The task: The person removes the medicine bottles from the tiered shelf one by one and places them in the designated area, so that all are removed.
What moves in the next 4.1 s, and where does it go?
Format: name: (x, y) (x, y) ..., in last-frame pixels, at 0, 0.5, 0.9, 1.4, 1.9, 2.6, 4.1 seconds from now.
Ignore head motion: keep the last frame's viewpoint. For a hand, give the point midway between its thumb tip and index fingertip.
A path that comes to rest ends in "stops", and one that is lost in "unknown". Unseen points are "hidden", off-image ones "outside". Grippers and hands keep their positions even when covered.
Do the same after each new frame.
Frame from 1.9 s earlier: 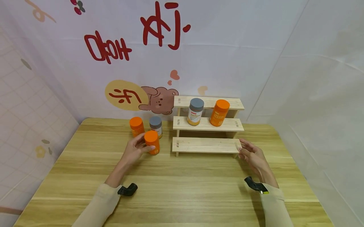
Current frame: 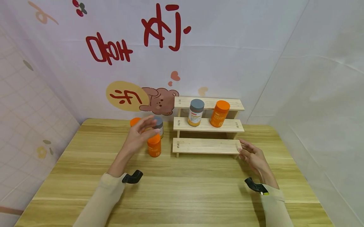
white medicine bottle with gray cap: (196, 113) (196, 113) (196, 113) (196, 113) (196, 112) (196, 113) (184, 116)
left hand: (155, 123) (166, 118) (177, 115) (188, 112) (195, 109) (198, 109) (185, 113)

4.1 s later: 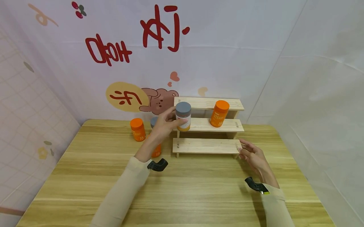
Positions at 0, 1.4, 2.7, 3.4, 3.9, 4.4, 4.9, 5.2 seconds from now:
white medicine bottle with gray cap: (183, 117) (149, 119) (133, 136) (135, 144) stops
left hand: (184, 113) (149, 115) (131, 133) (133, 141) (133, 143) (128, 137) (128, 131) (134, 126)

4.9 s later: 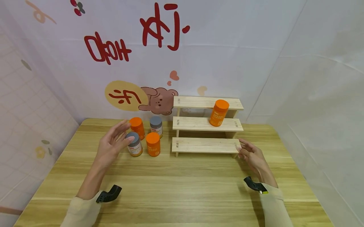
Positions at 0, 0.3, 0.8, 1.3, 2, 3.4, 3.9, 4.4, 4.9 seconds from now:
left hand: (127, 130) (134, 125) (151, 123) (169, 121) (189, 116) (215, 110) (221, 109) (223, 110) (220, 111)

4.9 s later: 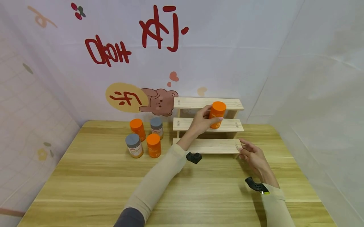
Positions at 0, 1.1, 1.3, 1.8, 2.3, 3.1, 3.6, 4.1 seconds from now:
orange medicine bottle: (217, 115) (202, 121) (198, 122) (188, 125) (177, 129) (165, 143) (161, 154) (153, 163)
left hand: (220, 111) (205, 118) (201, 119) (191, 122) (179, 128) (166, 143) (162, 154) (154, 163)

